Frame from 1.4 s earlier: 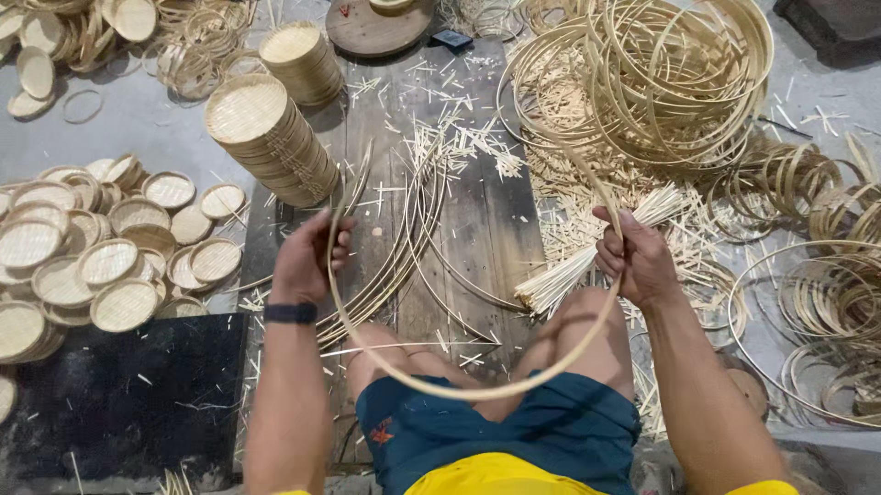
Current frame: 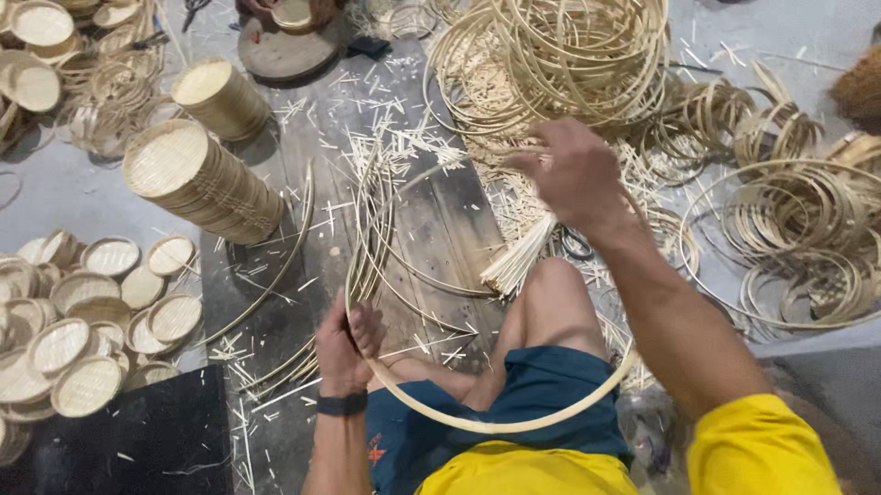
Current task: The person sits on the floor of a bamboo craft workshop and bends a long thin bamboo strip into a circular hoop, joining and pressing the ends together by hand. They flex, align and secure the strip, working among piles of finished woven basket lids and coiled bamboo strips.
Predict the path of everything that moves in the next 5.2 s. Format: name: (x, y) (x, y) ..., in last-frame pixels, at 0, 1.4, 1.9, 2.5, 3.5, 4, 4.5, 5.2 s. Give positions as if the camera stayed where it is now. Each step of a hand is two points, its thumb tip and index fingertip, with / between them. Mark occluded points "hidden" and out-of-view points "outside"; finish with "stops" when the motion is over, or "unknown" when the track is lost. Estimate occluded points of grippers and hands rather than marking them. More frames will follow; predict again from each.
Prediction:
large bamboo hoop: (496, 426) (474, 360) (461, 371) hidden hidden hidden hidden hidden
curved flat bamboo strip: (390, 286) (390, 286) (390, 286) (390, 286) (341, 263) (301, 199) (236, 222) (281, 212)
curved flat bamboo strip: (406, 261) (406, 261) (406, 261) (406, 261) (337, 233) (334, 188) (448, 144) (445, 164)
thin pale bamboo binding strip: hidden hidden hidden hidden (398, 249) (409, 299) (423, 364) (452, 408)
left hand: (339, 287)/(352, 320) (305, 249)/(325, 263) (299, 254)/(326, 270) (396, 340)/(388, 341) (368, 254)/(361, 267) (313, 243)/(317, 235) (310, 318)/(323, 314) (309, 269)/(324, 252)
right hand: (495, 166)/(528, 140) (593, 178)/(563, 186) (556, 217)/(551, 217) (547, 194)/(543, 202) (380, 255)/(387, 251) (371, 226)/(375, 220) (469, 266)/(469, 276) (472, 299)/(469, 287)

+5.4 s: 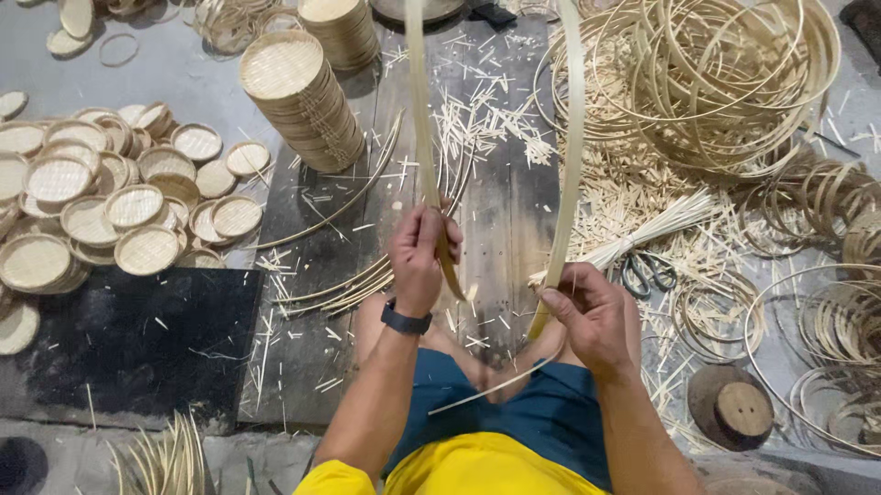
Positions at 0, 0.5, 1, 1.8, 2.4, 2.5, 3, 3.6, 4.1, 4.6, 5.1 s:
curved flat bamboo strip: (421, 117) (498, 279) (504, 281) (505, 263) (505, 256) (505, 256) (499, 256) (472, 306) (485, 307) (535, 340) (453, 276)
curved flat bamboo strip: (574, 138) (694, 130) (706, 144) (718, 148) (669, 130) (673, 131) (673, 133) (809, 167) (857, 211) outside (816, 204)
thin pale bamboo binding strip: (496, 389) (534, 345) (554, 342) (558, 349) (594, 270) (594, 272) (592, 282) (573, 270) (612, 213) hidden hidden
left hand: (431, 210)/(450, 197) (500, 247)/(489, 206) (561, 288)/(578, 262) (566, 291)/(578, 302) (548, 277)/(565, 271) (550, 279)/(566, 272) (548, 281)/(565, 275) (581, 302)/(586, 308) (610, 312)/(615, 321) (638, 383)/(644, 378) (582, 297)/(597, 290)
right hand: (548, 295)/(549, 282) (616, 236)/(623, 231) (611, 246)/(622, 241) (611, 260)/(624, 250) (616, 288)/(618, 272) (613, 291)/(615, 275) (593, 295)/(593, 285) (586, 255)/(588, 250) (628, 261)/(631, 268) (697, 285)/(676, 309) (647, 346)/(651, 328)

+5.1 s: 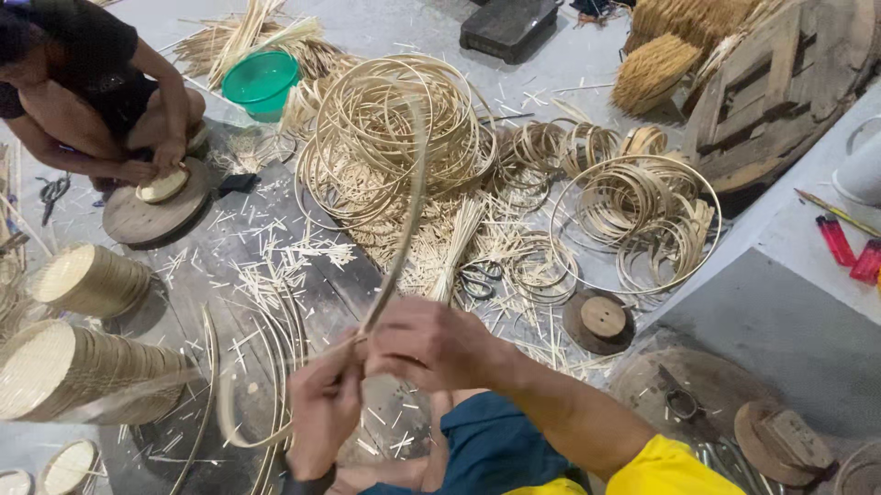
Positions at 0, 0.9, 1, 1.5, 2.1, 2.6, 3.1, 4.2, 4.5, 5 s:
curved flat bamboo strip: (231, 433) (255, 455) (231, 461) (240, 485) outside outside (214, 489) (135, 451) (110, 439) outside
curved flat bamboo strip: (414, 206) (470, 213) (432, 203) (345, 221) (411, 253) (346, 240) (448, 244) (250, 246) (459, 251) (380, 237)
thin pale bamboo binding strip: hidden (363, 330) (234, 232) outside (313, 345) (390, 487) (381, 376) (318, 302) (302, 283) (319, 314)
left hand: (357, 358)/(363, 345) (395, 380)/(398, 373) (371, 371)/(374, 354) (340, 366)/(345, 356) (370, 394)/(374, 391) (343, 390)/(344, 380) (390, 417)/(394, 408) (260, 400)/(222, 390) (259, 415)/(250, 402) (372, 418)/(377, 418)
right hand: (377, 369)/(369, 356) (365, 317)/(360, 331) (391, 360)/(384, 353) (396, 401)/(381, 410) (368, 388)/(361, 384) (375, 412)/(371, 416) (350, 358)/(352, 377) (265, 377)/(244, 359) (258, 396)/(256, 395) (360, 436)/(365, 410)

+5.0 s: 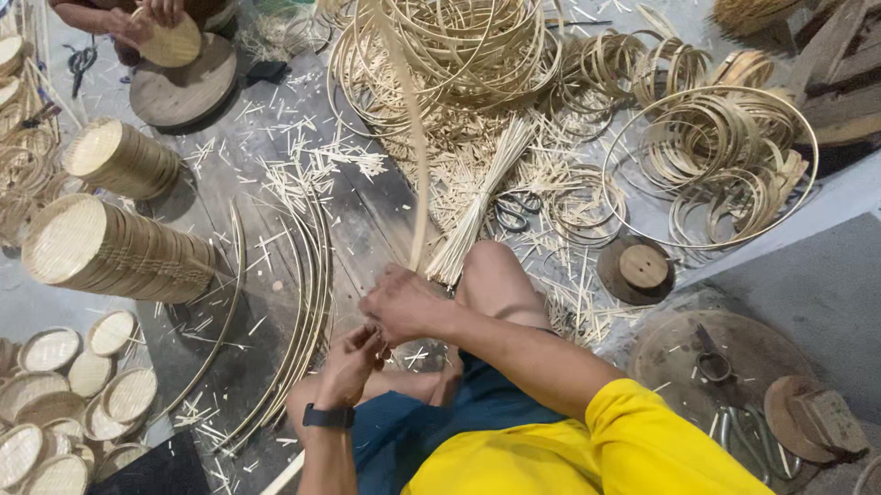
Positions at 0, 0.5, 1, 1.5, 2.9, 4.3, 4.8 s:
curved flat bamboo strip: (285, 474) (327, 470) (329, 455) (285, 424) (551, 353) (534, 317) (574, 334)
curved flat bamboo strip: (416, 138) (372, 210) (307, 118) (306, 110) (218, 40) (354, 400) (363, 408)
thin pale bamboo binding strip: (342, 212) (357, 247) hidden hidden (303, 223) (714, 193) (624, 180)
left hand: (388, 328)/(393, 329) (391, 284)/(394, 281) (385, 273)/(394, 274) (402, 283)/(418, 290) (295, 254)/(310, 273) (197, 334)/(225, 333) unknown
right hand: (375, 343)/(382, 319) (400, 280)/(408, 279) (400, 291)/(408, 289) (402, 268)/(401, 286) (270, 116)/(278, 136) (632, 198)/(635, 174) (551, 154)/(560, 125)

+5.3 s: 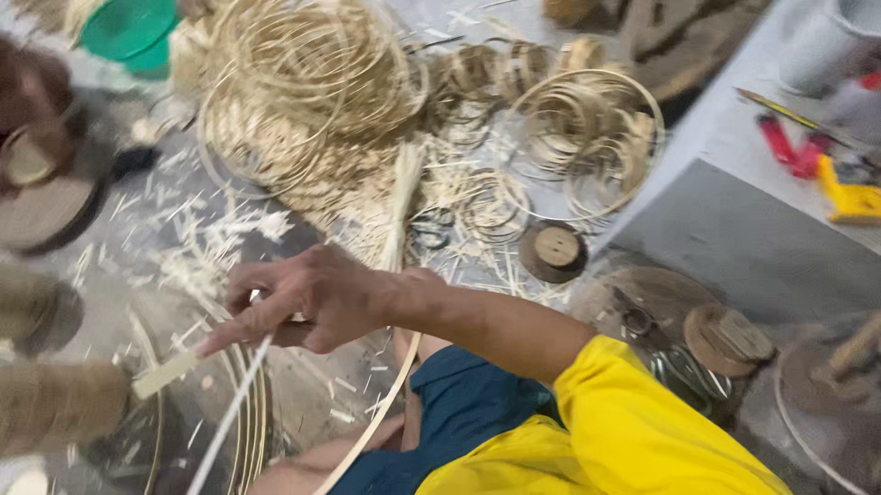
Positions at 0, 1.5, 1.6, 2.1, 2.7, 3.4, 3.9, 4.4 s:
curved flat bamboo strip: (410, 351) (316, 369) (278, 391) (300, 301) (264, 326) (312, 300) (314, 351) (301, 379)
curved flat bamboo strip: (335, 479) outside outside (141, 321) (165, 434) outside outside outside
thin pale bamboo binding strip: (237, 401) (282, 382) (296, 391) (240, 405) (274, 348) (332, 252) (317, 395) (301, 437)
left hand: outside/(71, 486) (230, 385)/(249, 389) (197, 386)/(222, 382) (186, 383)/(213, 362) (183, 437)/(172, 442) outside (207, 438)/(210, 468) (218, 426)/(244, 427)
right hand: (268, 335)/(217, 352) (259, 364)/(241, 344) (244, 382)/(228, 352) (250, 394)/(235, 377) (287, 296)/(279, 294) (277, 255)/(247, 237) (289, 334)/(259, 370) (290, 367)/(254, 405)

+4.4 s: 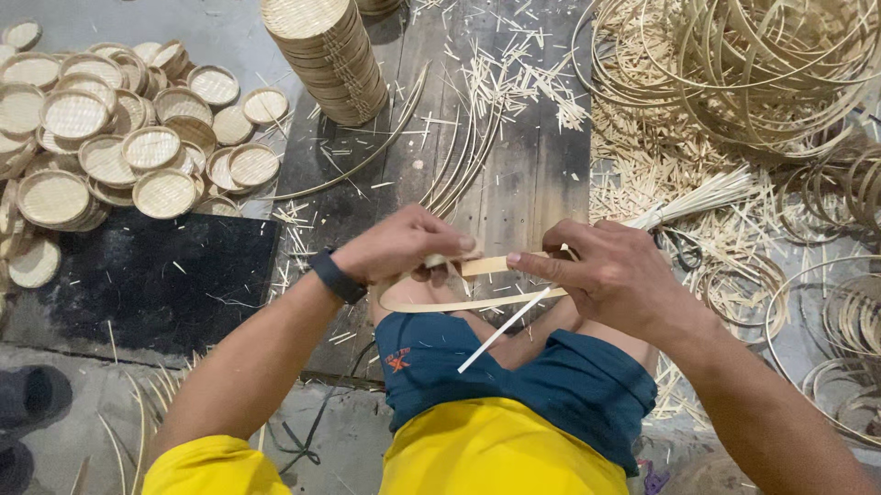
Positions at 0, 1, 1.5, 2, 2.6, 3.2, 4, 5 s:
curved flat bamboo strip: (557, 290) (657, 276) (593, 274) (565, 147) (569, 156) (631, 203) (632, 197) (591, 167)
curved flat bamboo strip: (390, 304) (487, 296) (494, 290) hidden hidden (479, 241) hidden hidden
thin pale bamboo binding strip: (509, 323) (527, 347) (527, 329) (538, 249) (535, 260) (503, 213) (559, 275) (546, 263)
left hand: (468, 245)/(471, 263) (507, 296)/(501, 313) (502, 286)/(503, 300) (490, 246)/(503, 246) (493, 244)/(506, 247) (535, 268)/(527, 278) (529, 256)/(535, 264) (521, 248)/(527, 252)
right hand: (555, 271)/(512, 266) (560, 304)/(531, 290) (559, 313)/(558, 269) (568, 274)/(573, 267) (563, 278)/(565, 275) (567, 261)/(578, 240) (607, 305)/(604, 317) (577, 291)/(571, 292)

